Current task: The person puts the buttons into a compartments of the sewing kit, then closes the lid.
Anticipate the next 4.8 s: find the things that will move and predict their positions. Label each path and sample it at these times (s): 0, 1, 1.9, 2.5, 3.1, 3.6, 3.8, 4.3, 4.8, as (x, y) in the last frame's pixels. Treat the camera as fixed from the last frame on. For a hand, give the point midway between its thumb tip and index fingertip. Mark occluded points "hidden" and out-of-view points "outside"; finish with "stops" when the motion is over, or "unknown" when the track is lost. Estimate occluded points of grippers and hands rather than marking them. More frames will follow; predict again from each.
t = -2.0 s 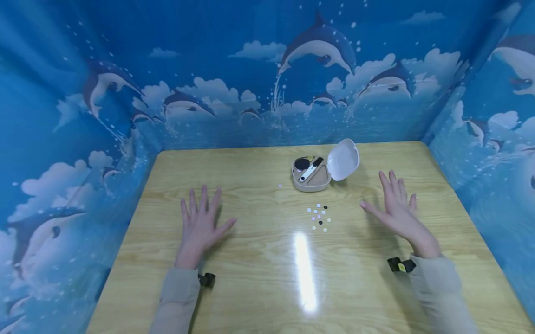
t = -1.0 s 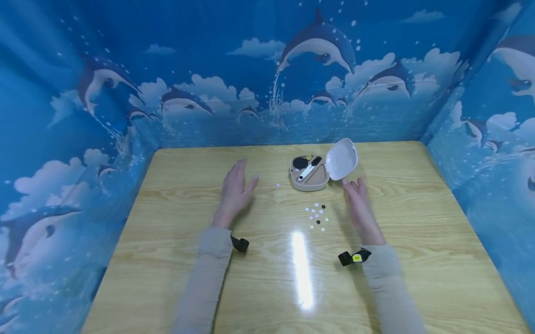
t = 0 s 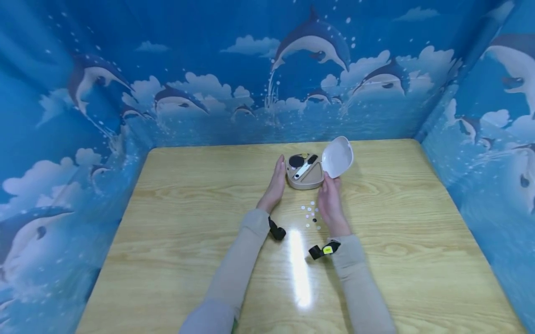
beige sewing kit with white lid: (315, 167) (311, 167) (305, 167) (297, 167) (293, 170) (288, 176) (286, 180) (282, 191) (278, 195)
left hand: (281, 158) (279, 160) (275, 169) (264, 172) (265, 186) (262, 197) (261, 202) (260, 218) (264, 215)
right hand: (328, 169) (325, 172) (317, 167) (311, 165) (306, 168) (302, 171) (300, 174) (295, 184) (294, 187)

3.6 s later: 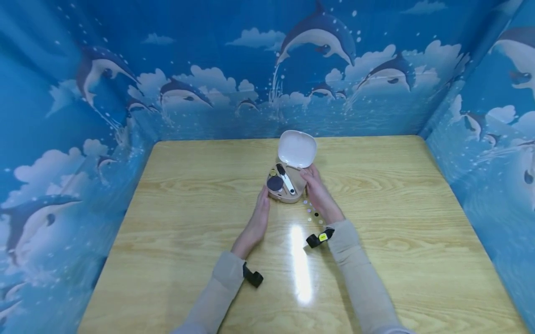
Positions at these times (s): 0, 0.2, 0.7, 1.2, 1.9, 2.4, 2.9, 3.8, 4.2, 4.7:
beige sewing kit with white lid: (291, 170) (289, 173) (284, 184) (281, 188) stops
left hand: (265, 191) (264, 195) (263, 211) (266, 208) (271, 203) stops
right hand: (305, 166) (303, 169) (298, 178) (297, 181) (302, 176) (321, 176) (324, 185) (315, 198) stops

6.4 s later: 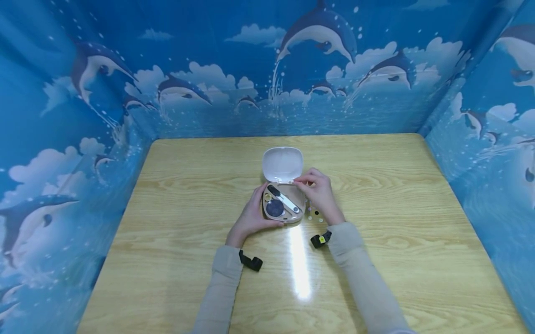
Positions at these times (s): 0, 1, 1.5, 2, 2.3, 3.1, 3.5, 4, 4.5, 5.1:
small white button: (294, 182) (282, 187) stops
right hand: (294, 182) (281, 188) (293, 179) (315, 179) (321, 186) (322, 198) stops

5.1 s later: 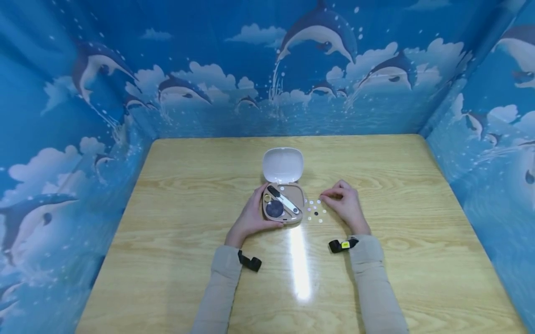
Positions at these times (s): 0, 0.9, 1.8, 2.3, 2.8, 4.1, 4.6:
small black button: (320, 197) (302, 183) (287, 189) stops
right hand: (322, 197) (303, 183) (286, 190) (289, 187) (304, 181) (319, 202) (318, 203)

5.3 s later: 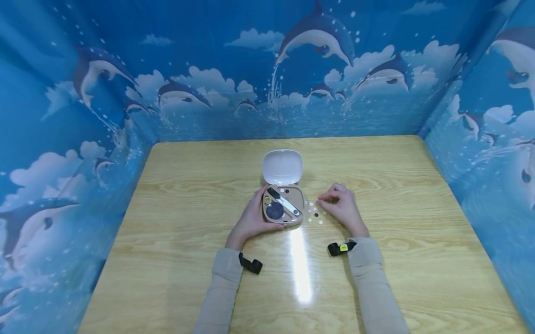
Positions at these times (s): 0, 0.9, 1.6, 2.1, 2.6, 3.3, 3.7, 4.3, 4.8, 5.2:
small white button: (318, 201) (297, 189) (292, 193) stops
right hand: (318, 201) (297, 192) (291, 194) (302, 190) (314, 195) (310, 206) (312, 205) (312, 205) (312, 203) (311, 196)

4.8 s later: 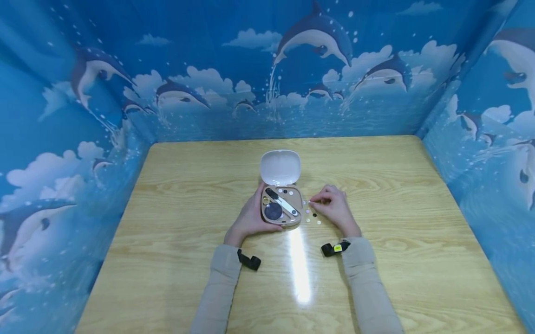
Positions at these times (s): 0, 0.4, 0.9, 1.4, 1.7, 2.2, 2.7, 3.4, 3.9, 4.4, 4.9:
small white button: (309, 201) (309, 194) (299, 190) (289, 194) stops
right hand: (310, 203) (309, 196) (301, 191) (288, 195) (287, 196) (288, 195) (299, 192) (315, 198) (314, 207) stops

